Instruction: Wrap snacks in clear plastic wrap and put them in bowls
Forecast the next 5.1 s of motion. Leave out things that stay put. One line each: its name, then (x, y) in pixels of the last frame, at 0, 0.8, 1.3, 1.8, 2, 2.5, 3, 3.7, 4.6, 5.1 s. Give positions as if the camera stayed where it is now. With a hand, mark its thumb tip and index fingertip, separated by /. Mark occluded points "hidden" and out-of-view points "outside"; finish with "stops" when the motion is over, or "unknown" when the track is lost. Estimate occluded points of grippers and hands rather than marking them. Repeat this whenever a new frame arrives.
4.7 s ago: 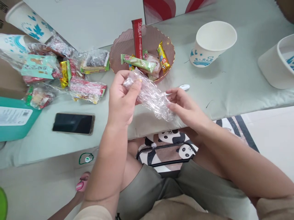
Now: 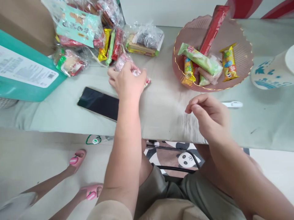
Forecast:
white utility knife: (231, 105) (231, 105) (225, 107) (219, 109) (240, 110) (235, 120) (235, 119) (220, 134) (213, 109) (231, 108)
bundle of red and green snack sticks: (132, 69) (210, 95) (219, 98) (199, 88) (197, 89) (198, 94) (204, 97) (200, 82) (201, 86) (216, 98)
clear plastic wrap sheet: (132, 69) (212, 90) (219, 94) (198, 84) (196, 86) (197, 91) (206, 94) (199, 78) (202, 80) (217, 94)
left hand: (144, 72)/(139, 72) (210, 99)/(223, 62) (224, 117)/(243, 99) (212, 106)/(220, 93) (205, 106)/(211, 98) (199, 108)/(208, 100) (208, 109)/(218, 104) (204, 98)/(214, 92) (205, 95)/(210, 93) (223, 105)/(227, 106)
right hand: (190, 105)/(190, 109) (221, 107)/(217, 94) (242, 105)/(237, 100) (225, 116)/(226, 116) (244, 114)/(230, 119) (246, 125)/(227, 127) (245, 114)/(223, 126) (223, 132)/(204, 143) (217, 109)/(215, 108) (227, 114)/(227, 116)

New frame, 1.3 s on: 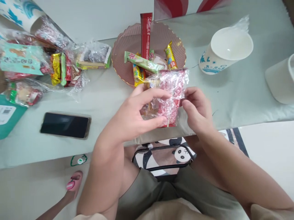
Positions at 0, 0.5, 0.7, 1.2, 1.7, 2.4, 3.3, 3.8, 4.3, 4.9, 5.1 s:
white utility knife: (184, 101) (178, 105) (184, 105) (172, 117) (172, 117) (158, 135) (167, 107) (174, 105) (185, 101) (185, 101) hidden
bundle of red and green snack sticks: (169, 97) (146, 94) (144, 95) (149, 98) (157, 100) (144, 88) (146, 91) (169, 97) (167, 96) (158, 98) (164, 116)
clear plastic wrap sheet: (168, 93) (144, 91) (142, 92) (147, 95) (157, 97) (142, 85) (144, 86) (168, 94) (166, 96) (154, 105) (160, 119)
left hand: (161, 117)/(170, 97) (145, 111)/(146, 98) (142, 112)/(142, 103) (143, 113)/(146, 105) (150, 112)/(157, 105) (140, 105)/(141, 98) (136, 102)/(138, 100) (158, 107)/(163, 106) (157, 99)/(162, 97) (153, 109)/(147, 92) (161, 122)/(163, 94)
right hand: (180, 101)/(177, 96) (181, 111)/(182, 110) (182, 109)/(176, 115) (168, 123)/(169, 125) (168, 113)/(168, 124) (154, 134)/(156, 144) (169, 107)/(170, 106) (171, 111)/(170, 114) (173, 121)/(172, 125) (174, 132)/(174, 132) (172, 116)/(177, 108)

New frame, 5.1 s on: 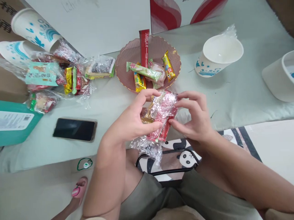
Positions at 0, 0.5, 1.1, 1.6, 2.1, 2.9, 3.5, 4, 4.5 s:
bundle of red and green snack sticks: (162, 116) (162, 122) (165, 124) (167, 113) (169, 116) (167, 117) (177, 116) (177, 118) (147, 121)
clear plastic wrap sheet: (158, 119) (161, 121) (163, 119) (164, 109) (165, 113) (170, 113) (169, 107) (167, 104) (125, 101)
yellow cookie packet: (148, 113) (153, 114) (152, 119) (158, 104) (156, 108) (156, 109) (161, 101) (158, 101) (127, 110)
left hand: (160, 122)/(160, 97) (159, 128)/(161, 102) (157, 133)/(160, 114) (165, 116)/(159, 102) (160, 116)/(163, 108) (160, 116)/(162, 105) (159, 103)/(154, 96) (156, 103)/(150, 96) (125, 114)/(113, 109)
right hand: (169, 117)/(174, 109) (197, 93)/(195, 100) (188, 95)/(191, 99) (172, 108)/(171, 99) (172, 107)/(170, 101) (184, 94)/(184, 102) (174, 98)/(162, 103) (193, 94)/(166, 103) (155, 100)/(137, 109)

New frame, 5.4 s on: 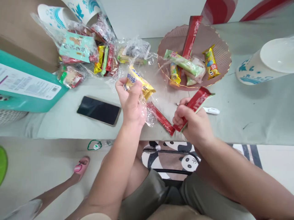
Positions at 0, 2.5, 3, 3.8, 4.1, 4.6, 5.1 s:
bundle of red and green snack sticks: (193, 107) (193, 60) (176, 66) stops
clear plastic wrap sheet: (145, 86) (146, 76) (152, 73) (221, 99) (215, 104) (180, 98) (177, 95)
yellow cookie packet: (140, 84) (208, 44) (198, 45) (205, 45) stops
left hand: (139, 79)/(127, 82) (135, 83)/(128, 64) (136, 84)/(131, 63) (177, 102)/(186, 76) (181, 88)/(189, 88) (160, 68)/(162, 74) (134, 68)/(140, 69)
right hand: (176, 106)/(179, 107) (205, 49)/(208, 36) (185, 64)/(189, 54) (282, 86)/outside (269, 82)/(279, 76) (236, 95)/(266, 66) (217, 99)/(221, 89)

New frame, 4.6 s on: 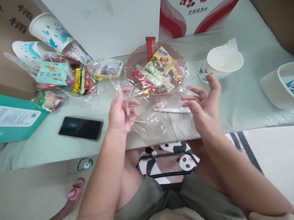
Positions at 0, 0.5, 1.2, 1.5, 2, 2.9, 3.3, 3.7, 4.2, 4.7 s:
clear plastic wrap sheet: (149, 107) (146, 105) (142, 107) (144, 106) (155, 120) (167, 103) (167, 105) (169, 106) (168, 100) (165, 99)
left hand: (123, 86)/(130, 89) (102, 89)/(111, 87) (97, 89)/(108, 91) (98, 82)/(111, 94) (110, 82)/(128, 101) (133, 104)/(135, 100) (146, 109)/(142, 107) (148, 107)/(145, 109) (149, 119)/(144, 108) (155, 112)/(142, 96)
right hand: (186, 99)/(203, 74) (179, 103)/(180, 94) (173, 120)/(169, 107) (177, 116)/(172, 106) (180, 111)/(176, 98) (200, 99)/(199, 97) (204, 99)/(204, 94) (204, 98)/(205, 95) (202, 98)/(202, 97) (197, 99)/(197, 99)

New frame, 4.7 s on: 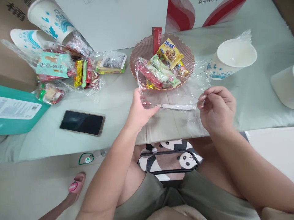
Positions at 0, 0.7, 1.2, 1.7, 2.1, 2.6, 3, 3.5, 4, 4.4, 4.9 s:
clear plastic wrap sheet: (171, 95) (177, 98) (171, 102) (165, 98) (169, 101) (162, 107) (167, 103) (162, 104) (160, 102) (150, 111) (159, 126)
left hand: (159, 108)/(146, 91) (139, 111)/(137, 95) (133, 96)/(135, 100) (134, 97)/(134, 93) (128, 95)/(125, 100) (131, 80)/(124, 88) (145, 101)/(136, 98) (130, 92)/(128, 99) (134, 97)/(125, 94) (124, 90)/(118, 94) (159, 107)/(149, 88)
right hand: (205, 95)/(205, 95) (219, 90)/(224, 89) (210, 92)/(212, 93) unknown

